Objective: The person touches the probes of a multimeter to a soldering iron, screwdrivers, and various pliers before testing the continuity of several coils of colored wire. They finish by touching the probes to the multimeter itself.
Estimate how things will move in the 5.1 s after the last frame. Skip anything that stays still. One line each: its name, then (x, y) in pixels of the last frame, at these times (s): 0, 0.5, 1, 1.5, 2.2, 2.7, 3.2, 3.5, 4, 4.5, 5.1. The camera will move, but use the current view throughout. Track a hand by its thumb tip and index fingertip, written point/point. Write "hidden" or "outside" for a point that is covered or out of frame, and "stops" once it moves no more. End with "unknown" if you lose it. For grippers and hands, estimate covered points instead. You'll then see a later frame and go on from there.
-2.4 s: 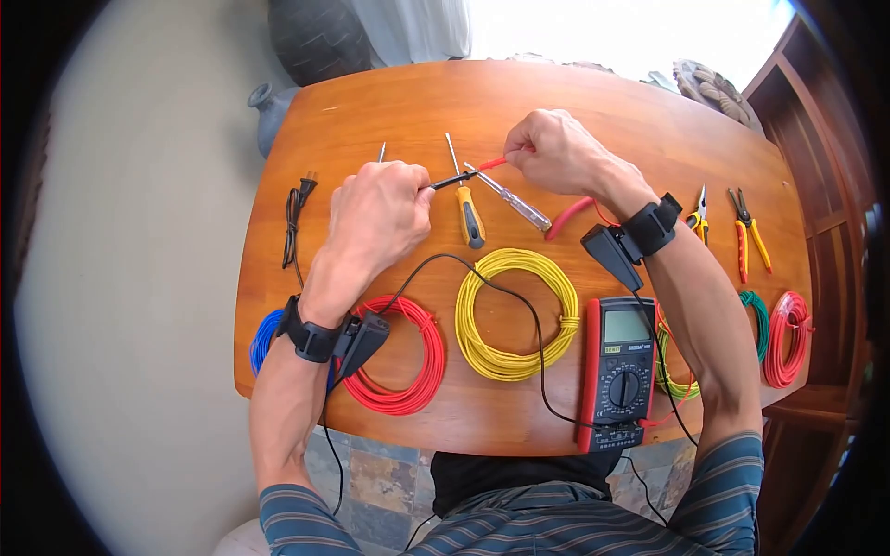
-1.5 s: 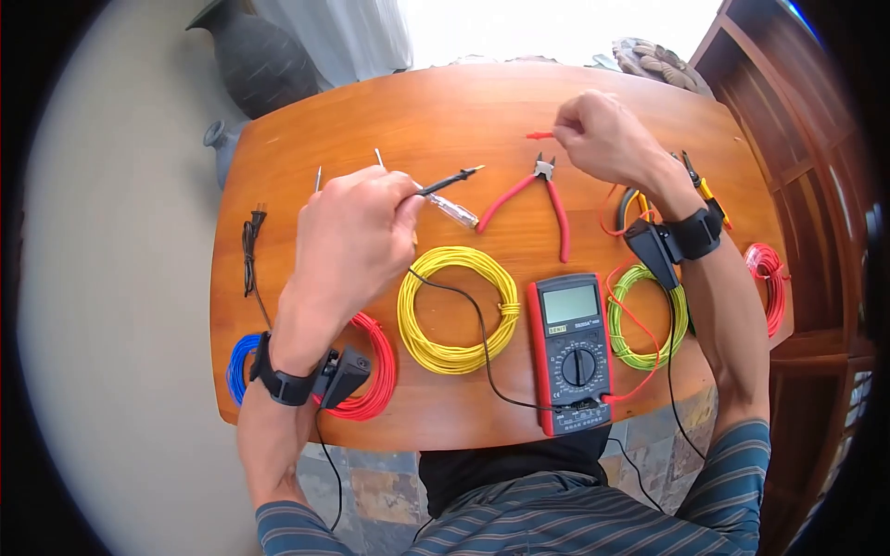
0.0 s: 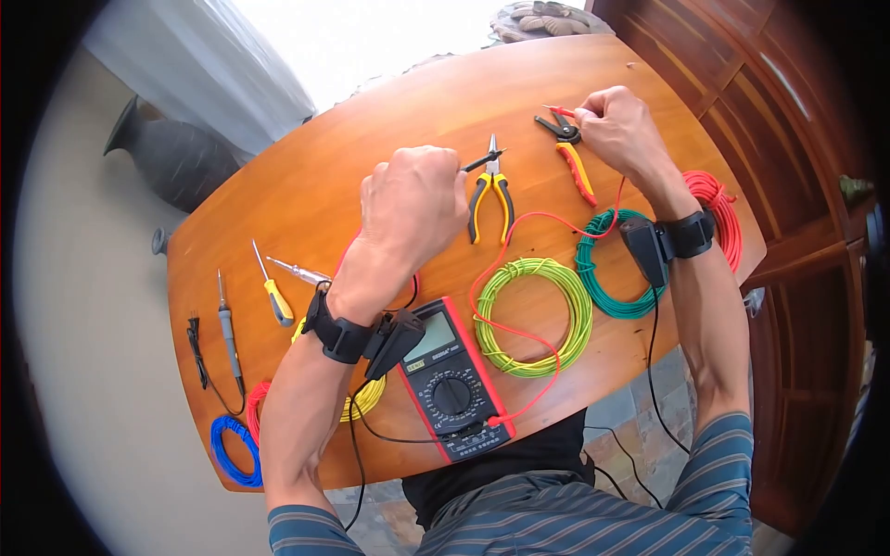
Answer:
black multimeter probe: (476, 164) (549, 134) (508, 147) (435, 201) hidden hidden outside outside outside (268, 537) (689, 266)
red multimeter probe: (565, 113) (586, 136) (661, 97) hidden hidden hidden (769, 491) (754, 484) (692, 478) (640, 442) (761, 274)
left hand: (456, 175)/(444, 182) (537, 143)/(522, 148) (492, 157)/(473, 164) (388, 262)/(377, 259) unknown
right hand: (575, 116)/(580, 127) (598, 134)/(600, 143) (672, 109)/(658, 124) unknown

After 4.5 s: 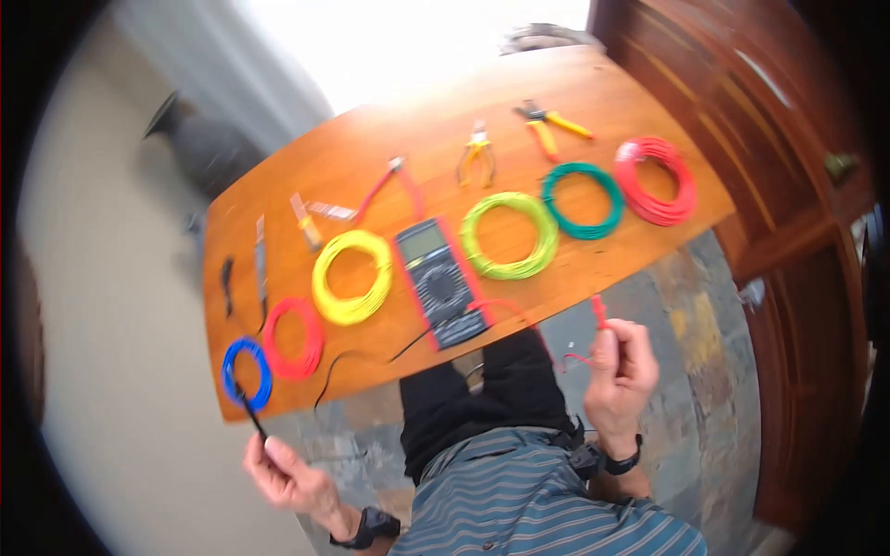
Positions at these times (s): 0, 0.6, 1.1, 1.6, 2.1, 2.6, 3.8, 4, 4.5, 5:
black multimeter probe: (254, 420) (590, 146) (617, 150) (631, 152) (628, 149) (551, 165) (540, 166) (537, 162) (532, 196) (469, 184)
red multimeter probe: (601, 316) (706, 194) (690, 166) (690, 163) (689, 161) (608, 164) (587, 173) (585, 176) (577, 187) (564, 201)
left hand: (268, 442)/(259, 432) (563, 155)/(559, 150) (609, 157)/(604, 153) (620, 158)/(613, 154) (615, 152)/(608, 149) (538, 162)/(532, 163) (528, 167)/(517, 168) (523, 162)/(514, 162) (514, 198)/(509, 194) (451, 192)/(447, 190)
right hand: (602, 333)/(601, 330) (707, 202)/(705, 200) (691, 169)/(690, 169) (691, 168)/(689, 166) (690, 169)/(688, 168) (624, 173)/(622, 168) (592, 185)/(595, 181) (592, 192)/(592, 183) (585, 199)/(586, 193) (574, 215)/(573, 205)

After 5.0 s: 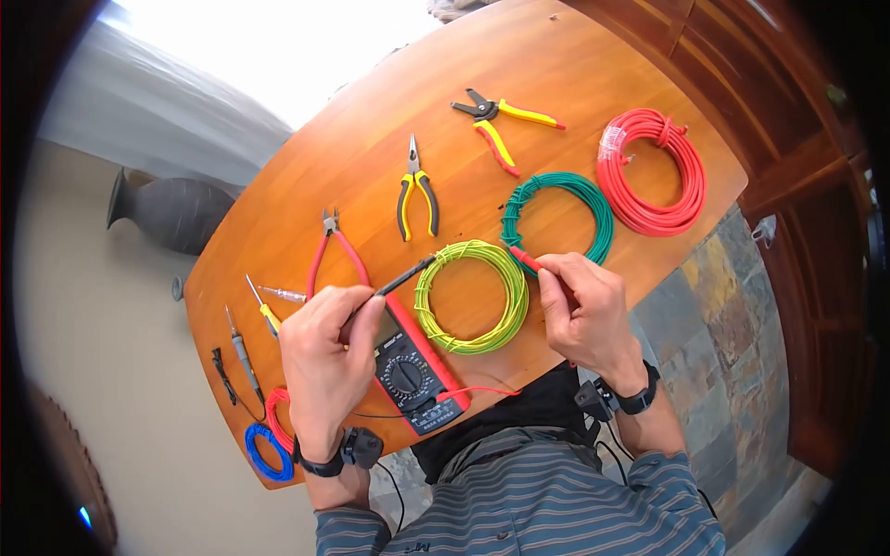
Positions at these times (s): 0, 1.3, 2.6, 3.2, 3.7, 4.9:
black multimeter probe: (398, 282) (395, 300) (274, 400) (281, 379) (284, 378) (290, 379)
red multimeter probe: (528, 260) (446, 267) (333, 367) (342, 357) stops
left hand: (377, 303)/(371, 301) (377, 317)/(371, 316) (272, 418)/(271, 420) (279, 393)/(279, 396) (282, 394)/(283, 398) (287, 395)/(288, 399)
right hand: (543, 277)/(541, 265) (458, 277)/(464, 276) (350, 370)/(349, 367) (356, 360)/(357, 358) stops

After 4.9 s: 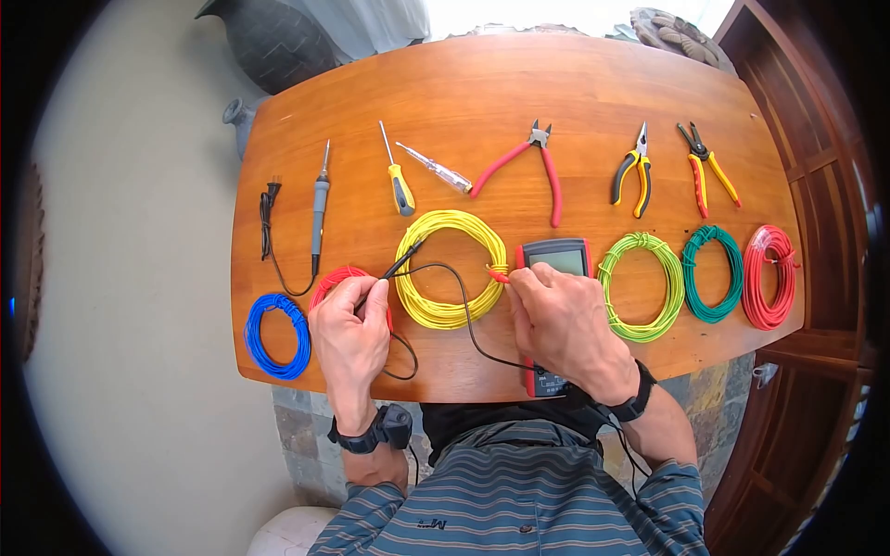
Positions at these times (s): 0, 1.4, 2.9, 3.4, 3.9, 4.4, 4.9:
black multimeter probe: (395, 267) (369, 278) (268, 352) (254, 351) (231, 361) (257, 332) (266, 331)
red multimeter probe: (502, 278) (504, 292) (411, 284) hidden (509, 347) (281, 307) (287, 303)
left hand: (381, 284)/(375, 290) (359, 300)/(356, 308) (269, 378)/(273, 378) (255, 371)/(262, 370) (234, 381)/(239, 379) (255, 350)/(256, 353) (264, 349)/(266, 352)
right hand: (516, 292)/(521, 289) (519, 308)/(522, 307) (427, 309)/(438, 307) unknown

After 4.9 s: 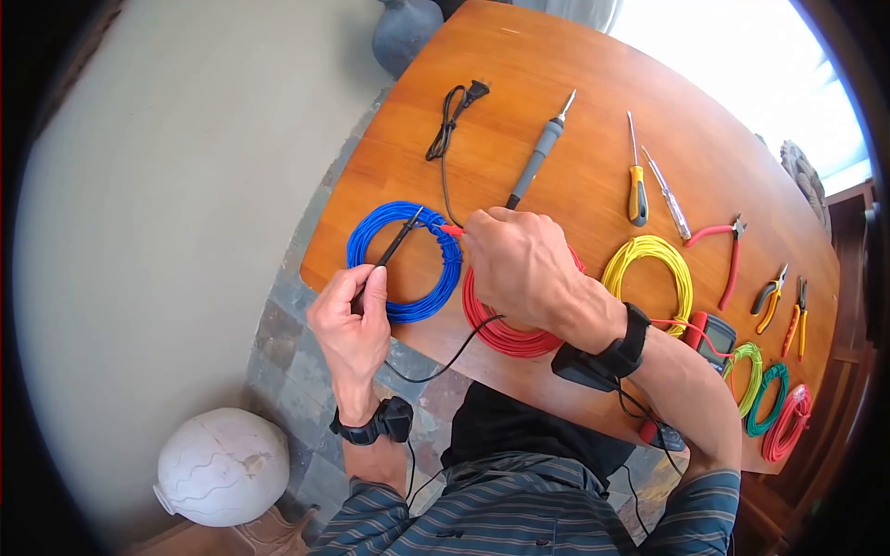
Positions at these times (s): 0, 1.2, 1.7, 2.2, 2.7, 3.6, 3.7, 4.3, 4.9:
black multimeter probe: (392, 247) (395, 254) (484, 269) (483, 272) (477, 272) (480, 272) (476, 268) (596, 287) (620, 291)
red multimeter probe: (453, 231) (458, 231) (569, 245) (578, 251) (604, 282) (602, 293) (610, 291) (661, 298) (708, 305)
left hand: (380, 269)/(375, 273) (381, 278)/(379, 282) (459, 295)/(451, 293) (465, 296)/(456, 294) (464, 297)/(454, 296) (466, 297)/(457, 299) (461, 296)/(453, 298) (569, 312)/(567, 307) (599, 307)/(595, 305)
right hand: (472, 244)/(485, 246) (478, 245)/(488, 246) (584, 251)/(596, 262) (591, 265)/(601, 271) (615, 298)/(628, 308) (614, 312)/(624, 318) (624, 309)/(633, 317) (839, 357)/(833, 341) (708, 318)/(716, 327)

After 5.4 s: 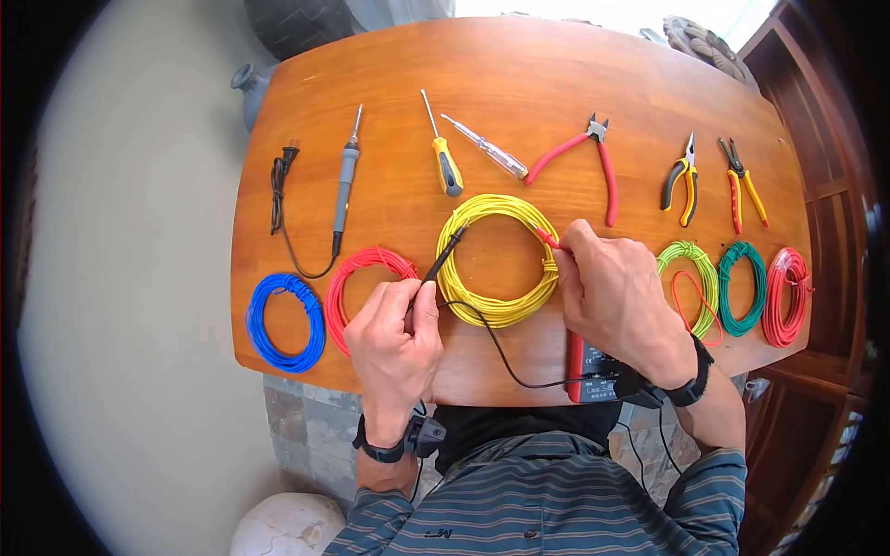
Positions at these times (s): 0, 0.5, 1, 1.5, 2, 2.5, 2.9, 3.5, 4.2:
red multimeter probe: (549, 240) (555, 247) (556, 265) (562, 256) (565, 250) (564, 246) (560, 247) (526, 236) (543, 251)
right hand: (561, 255)/(577, 258) (569, 259)/(583, 263) (575, 286)/(586, 285) (580, 277)/(592, 277) (581, 274)/(590, 273) (577, 266)/(590, 267) (574, 266)/(587, 267) (544, 252)/(549, 253) (558, 269)/(573, 273)

